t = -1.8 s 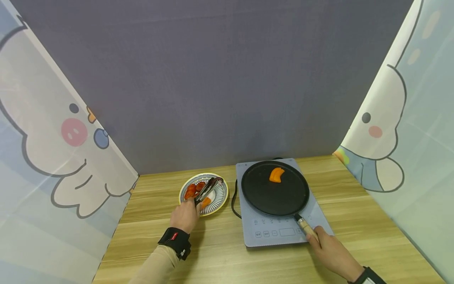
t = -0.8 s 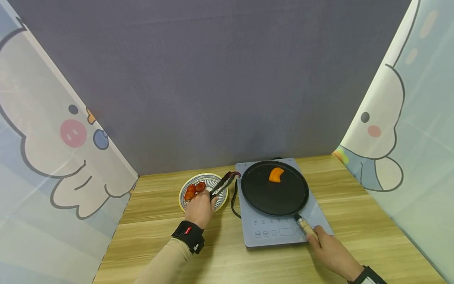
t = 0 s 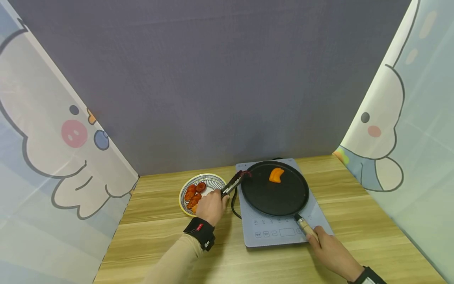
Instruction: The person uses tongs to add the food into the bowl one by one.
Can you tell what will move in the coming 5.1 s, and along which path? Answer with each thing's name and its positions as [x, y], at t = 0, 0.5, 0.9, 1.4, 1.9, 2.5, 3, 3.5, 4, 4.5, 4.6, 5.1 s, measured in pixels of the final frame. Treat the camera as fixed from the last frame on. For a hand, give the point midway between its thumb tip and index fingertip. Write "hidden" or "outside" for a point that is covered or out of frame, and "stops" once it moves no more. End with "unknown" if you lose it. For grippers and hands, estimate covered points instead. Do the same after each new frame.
black and steel tongs: [232, 184] [237, 184] [241, 183] [244, 183] [246, 182] [250, 181] [250, 181] [250, 181] [251, 182] [253, 184] [253, 185] [252, 188]
thin red chili pepper: [247, 173] [252, 172] [256, 172] [259, 171] stops
left hand: [222, 201] [228, 200] [233, 199] [237, 197] [240, 195] [243, 194] [243, 194] [244, 193] [244, 194] [246, 195] [245, 196] [243, 203]

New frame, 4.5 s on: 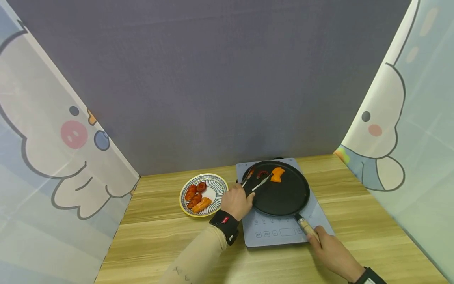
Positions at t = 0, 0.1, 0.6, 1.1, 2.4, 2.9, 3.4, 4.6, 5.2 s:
black and steel tongs: [253, 184] [253, 185] [252, 188] [250, 192] [230, 200] [220, 201] [216, 202] [199, 198] [195, 196]
left hand: [246, 195] [246, 196] [243, 203] [240, 205] [221, 215] [211, 216] [205, 216] [188, 215] [186, 213]

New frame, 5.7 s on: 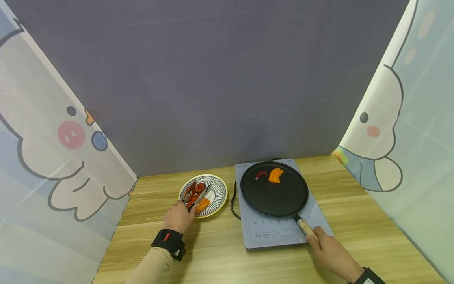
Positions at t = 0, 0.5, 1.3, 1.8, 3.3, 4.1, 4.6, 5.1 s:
black and steel tongs: [194, 196] [194, 195] [196, 195] [196, 195] [197, 195] [205, 191] [213, 192] [219, 192]
round red food piece: [200, 188] [200, 188] [202, 188] [203, 187] [203, 186] [210, 183] [222, 180] [228, 181]
left hand: [186, 212] [185, 212] [189, 213] [189, 212] [188, 212] [194, 209] [204, 208] [210, 209]

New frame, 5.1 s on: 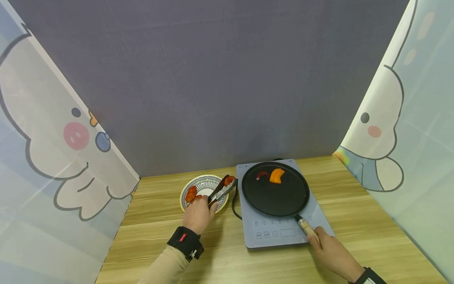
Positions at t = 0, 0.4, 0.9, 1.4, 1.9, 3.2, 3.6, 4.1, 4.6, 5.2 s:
black and steel tongs: [220, 192] [223, 192] [228, 193] [235, 193] [239, 195] [257, 198] [261, 198] [267, 196] [273, 192] [278, 190]
round red food piece: [229, 181] [234, 180] [239, 181] [245, 182] [250, 184] [268, 188] [272, 188] [278, 186] [284, 185] [287, 182]
left hand: [211, 209] [215, 207] [221, 207] [226, 210] [231, 212] [248, 215] [252, 215] [258, 210] [264, 206] [270, 202]

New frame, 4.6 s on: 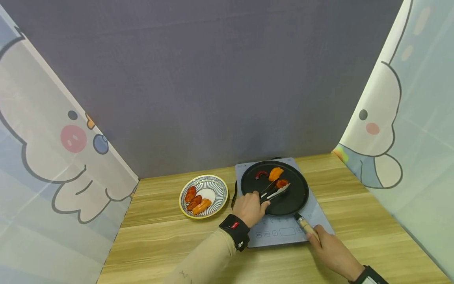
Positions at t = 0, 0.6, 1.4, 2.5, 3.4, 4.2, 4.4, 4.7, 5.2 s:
left hand: [264, 205] [269, 201] [272, 201] [272, 200] [271, 201] [268, 205] [267, 206] [265, 207] [259, 210]

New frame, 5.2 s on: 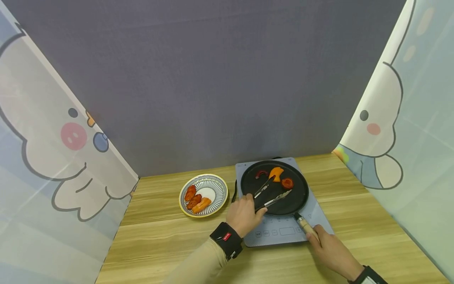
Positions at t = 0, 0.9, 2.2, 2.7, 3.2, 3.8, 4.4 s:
black and steel tongs: [268, 196] [248, 199] [215, 202] [207, 201] [201, 201] [193, 203] [187, 202]
left hand: [259, 210] [239, 215] [206, 216] [197, 216] [189, 218] [183, 222] [178, 221]

